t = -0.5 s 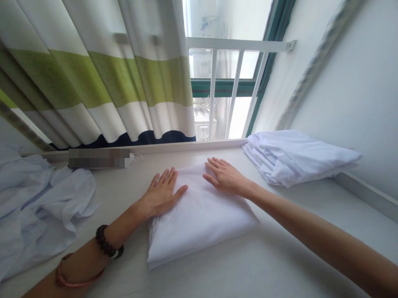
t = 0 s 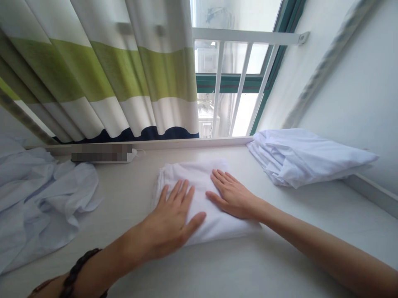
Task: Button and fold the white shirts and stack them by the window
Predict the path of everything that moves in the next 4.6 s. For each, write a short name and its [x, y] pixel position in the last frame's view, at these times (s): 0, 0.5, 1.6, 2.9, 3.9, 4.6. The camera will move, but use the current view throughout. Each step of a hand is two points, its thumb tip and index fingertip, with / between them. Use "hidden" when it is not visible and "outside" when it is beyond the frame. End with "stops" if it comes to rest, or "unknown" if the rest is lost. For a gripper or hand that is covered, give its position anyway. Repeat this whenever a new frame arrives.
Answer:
white shirt: [200, 201] [198, 202] [195, 199] [198, 192] stops
left hand: [197, 212]/[193, 185] [188, 189]/[188, 177] [177, 165]/[176, 160] [190, 176]/[183, 162] [193, 186]/[189, 179] [187, 175]/[185, 163]
right hand: [207, 190]/[211, 171] [209, 217]/[212, 185] [203, 186]/[208, 171] [206, 184]/[210, 167] [210, 180]/[210, 170] [199, 190]/[205, 170]

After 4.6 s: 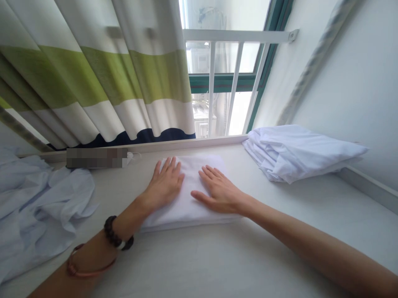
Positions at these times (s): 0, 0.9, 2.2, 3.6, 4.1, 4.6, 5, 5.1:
white shirt: [192, 190] [189, 192] [199, 186] [199, 186] [203, 144] [266, 129] [288, 139] [288, 140]
left hand: [183, 176]/[181, 165] [163, 183]/[157, 175] [164, 163]/[164, 152] [170, 188]/[159, 175] [171, 151]/[180, 152] [247, 116]/[239, 111] [282, 134]/[247, 124] [281, 136]/[248, 121]
right hand: [194, 190]/[200, 170] [218, 177]/[215, 170] [206, 166]/[210, 153] [218, 169]/[214, 172] [216, 118]/[209, 107] [295, 97]/[292, 88] [313, 126]/[314, 123] [306, 131]/[308, 125]

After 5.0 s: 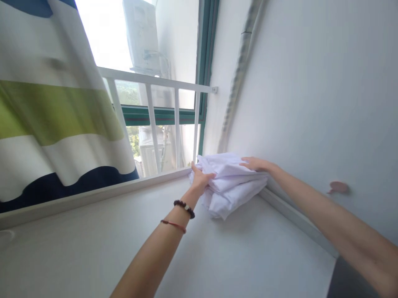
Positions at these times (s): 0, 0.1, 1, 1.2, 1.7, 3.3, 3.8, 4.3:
white shirt: [229, 170] [233, 168] [237, 173] [246, 170] [169, 297] stops
left hand: [218, 173]/[191, 162] [217, 175]/[191, 160] [210, 166]/[203, 152] [232, 175]/[226, 165] [233, 185]/[215, 165] outside unknown
right hand: [240, 162]/[241, 158] [236, 166]/[238, 159] [239, 169]/[232, 172] [236, 162]/[234, 156] [236, 169]/[235, 161] [133, 232]/[133, 225] [133, 235]/[135, 225] [119, 256]/[124, 238]

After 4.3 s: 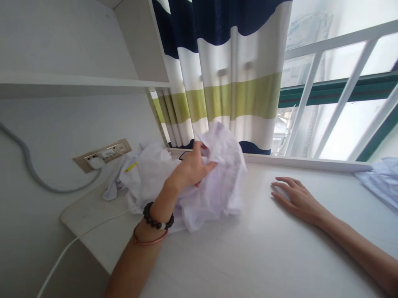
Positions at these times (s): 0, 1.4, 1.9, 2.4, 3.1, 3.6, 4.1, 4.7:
white shirt: [196, 186] [255, 206] [262, 218] [267, 198] [268, 217] [290, 227] [281, 230] [294, 228]
left hand: [214, 165]/[206, 151] [215, 194]/[215, 190] [274, 195]/[260, 175] [227, 165]/[225, 155] [260, 173]/[252, 174] [241, 162]/[238, 148] [262, 169]/[251, 180] [258, 177]/[261, 171]
right hand: [275, 194]/[272, 185] [282, 197]/[273, 184] [310, 173]/[308, 162] [387, 141]/[376, 126] [299, 185]/[299, 178] [335, 167]/[325, 172] [303, 187]/[309, 172] [327, 155]/[326, 151]

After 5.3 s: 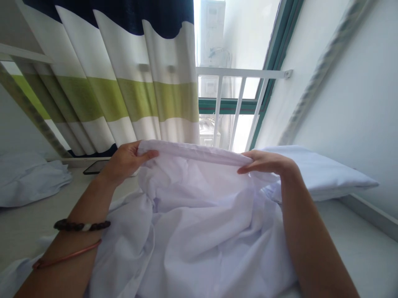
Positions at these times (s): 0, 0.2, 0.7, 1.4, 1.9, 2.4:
white shirt: [196, 228] [196, 227] [193, 227] [190, 231] [197, 220] [194, 238]
left hand: [159, 153]/[157, 150] [150, 149]/[144, 149] [145, 153]/[142, 148] [134, 139]/[131, 142] [150, 141]/[149, 132] [177, 194]/[177, 182]
right hand: [239, 173]/[238, 169] [247, 168]/[247, 170] [239, 158]/[246, 161] [250, 149]/[240, 152] [240, 138]/[242, 123] [231, 197]/[230, 184]

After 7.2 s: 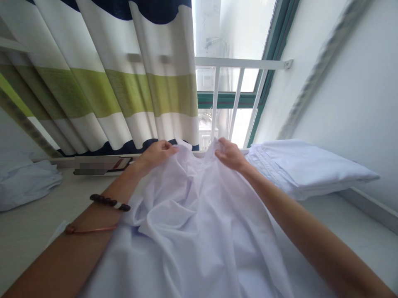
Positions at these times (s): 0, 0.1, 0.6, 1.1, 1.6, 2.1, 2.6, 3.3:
white shirt: [196, 228] [193, 237] [195, 241] [196, 242] [194, 245] stops
left hand: [178, 154]/[173, 155] [184, 170]/[182, 166] [184, 174]/[188, 178] [184, 170]/[179, 173] [190, 180]/[186, 173] [194, 182]/[188, 181] [193, 184]/[195, 182] [188, 188]/[193, 180]
right hand: [218, 154]/[214, 148] [209, 172]/[203, 166] [203, 177]/[204, 179] [201, 176]/[203, 180] [201, 168]/[203, 172] [196, 187]/[199, 188] [197, 184]/[199, 185] [199, 185]/[199, 179]

